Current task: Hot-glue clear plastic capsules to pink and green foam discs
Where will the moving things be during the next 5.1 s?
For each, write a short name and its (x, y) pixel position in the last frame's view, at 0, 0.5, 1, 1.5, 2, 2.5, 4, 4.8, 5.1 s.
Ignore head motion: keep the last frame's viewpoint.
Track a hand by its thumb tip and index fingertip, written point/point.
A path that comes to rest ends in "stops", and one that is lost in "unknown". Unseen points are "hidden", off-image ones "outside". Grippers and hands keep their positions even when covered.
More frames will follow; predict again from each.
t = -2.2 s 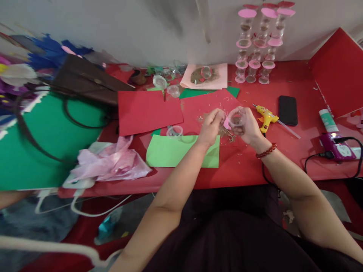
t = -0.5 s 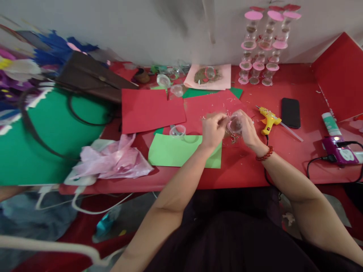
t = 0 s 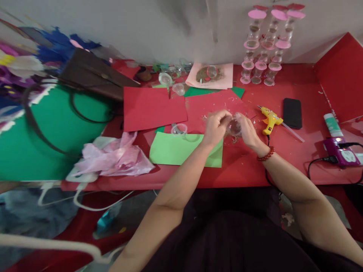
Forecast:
clear plastic capsule: (235, 127) (236, 127) (238, 125) (239, 126) (241, 124) (241, 123) (233, 121) (239, 113) (232, 112)
left hand: (233, 116)/(231, 123) (238, 112)/(230, 123) (238, 116)/(231, 121) (239, 116)/(230, 122) (243, 118)/(232, 126) (231, 118)/(231, 126) (229, 117)/(229, 122) (240, 119)/(239, 109) (231, 110)/(233, 110)
right hand: (235, 110)/(237, 124) (235, 110)/(238, 124) (239, 109)/(238, 122) (239, 111)/(241, 124) (243, 108)/(239, 119) (244, 103)/(238, 119) (233, 111)/(230, 116) (247, 104)/(239, 105) (230, 115)/(229, 107)

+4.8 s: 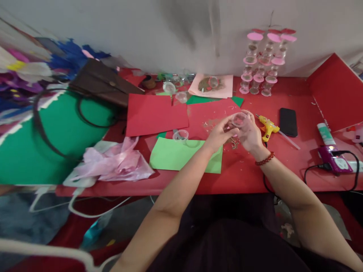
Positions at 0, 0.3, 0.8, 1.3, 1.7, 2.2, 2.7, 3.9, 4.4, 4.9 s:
clear plastic capsule: (239, 121) (232, 120) (232, 127) (235, 130) (236, 130) (234, 129) (229, 125) (232, 127) (233, 125) (231, 123)
left hand: (240, 127)/(238, 117) (232, 118)/(232, 118) (238, 123)/(233, 124) (239, 125)/(230, 125) (241, 126)/(231, 125) (233, 120)/(229, 121) (227, 116)/(227, 118) (237, 123)/(232, 123) (233, 120)/(229, 120) (230, 119)/(226, 118)
right hand: (246, 113)/(239, 114) (230, 123)/(229, 115) (236, 122)/(234, 128) (238, 122)/(237, 127) (240, 121)/(240, 126) (240, 117)/(243, 125) (240, 116)/(239, 120) (237, 123)/(234, 126) (240, 117)/(239, 120) (243, 114)/(243, 122)

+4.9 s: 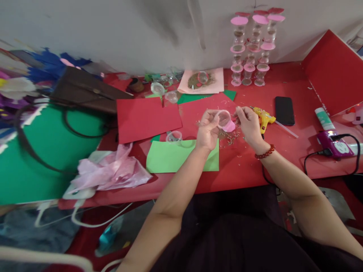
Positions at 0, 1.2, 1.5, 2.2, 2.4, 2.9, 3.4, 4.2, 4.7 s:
clear plastic capsule: (223, 119) (225, 121) (226, 122) (226, 123) (227, 123) (225, 123) (221, 122) (214, 117) (215, 114)
left hand: (221, 114)/(218, 114) (227, 121)/(222, 117) (228, 122)/(223, 117) (222, 114)/(221, 116) (223, 115)/(224, 116) (222, 115)/(224, 117) (217, 112)/(220, 116) (221, 112)/(218, 115) (219, 106)/(215, 105)
right hand: (235, 107)/(236, 115) (230, 117)/(227, 115) (231, 119)/(228, 116) (228, 116)/(230, 120) (234, 116)/(233, 122) (232, 118)/(235, 123) (234, 112)/(233, 116) (263, 122)/(269, 128) unknown

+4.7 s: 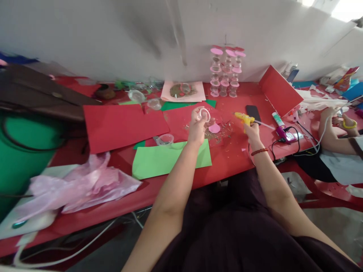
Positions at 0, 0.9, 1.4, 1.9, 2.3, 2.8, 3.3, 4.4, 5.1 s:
yellow hot glue gun: (238, 116) (230, 106) (229, 109) stops
left hand: (207, 110)/(202, 109) (199, 113)/(195, 109) (198, 116)/(198, 112) (199, 116)/(198, 114) (199, 116)/(199, 113) (199, 116)/(198, 114) (198, 116)/(196, 114) (194, 114)/(194, 113) (193, 115)/(192, 112)

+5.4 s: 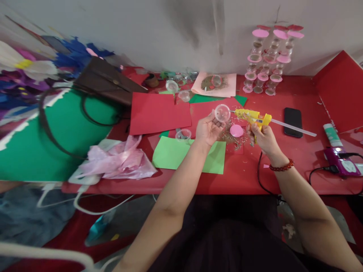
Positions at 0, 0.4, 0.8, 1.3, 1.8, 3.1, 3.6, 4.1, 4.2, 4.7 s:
yellow hot glue gun: (255, 118) (254, 118) (253, 119) (252, 120) (250, 121) (246, 125) stops
right hand: (252, 122)/(249, 132) (251, 122)/(249, 133) (249, 124)/(250, 135) (247, 124)/(250, 135) (244, 126)/(249, 137) (237, 131)/(240, 133) (237, 131)/(239, 132) (236, 132)/(238, 133) (236, 132)/(239, 133) (238, 131)/(245, 137)

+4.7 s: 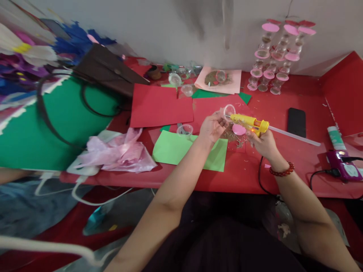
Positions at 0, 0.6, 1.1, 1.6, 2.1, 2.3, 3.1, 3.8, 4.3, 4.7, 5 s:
yellow hot glue gun: (251, 124) (253, 122) (255, 122) (257, 120) stops
right hand: (242, 129)/(248, 135) (244, 128)/(247, 133) (246, 126)/(253, 137) (248, 124)/(253, 136) (248, 124)/(254, 136) (247, 126)/(251, 134) (248, 124)/(252, 133) stops

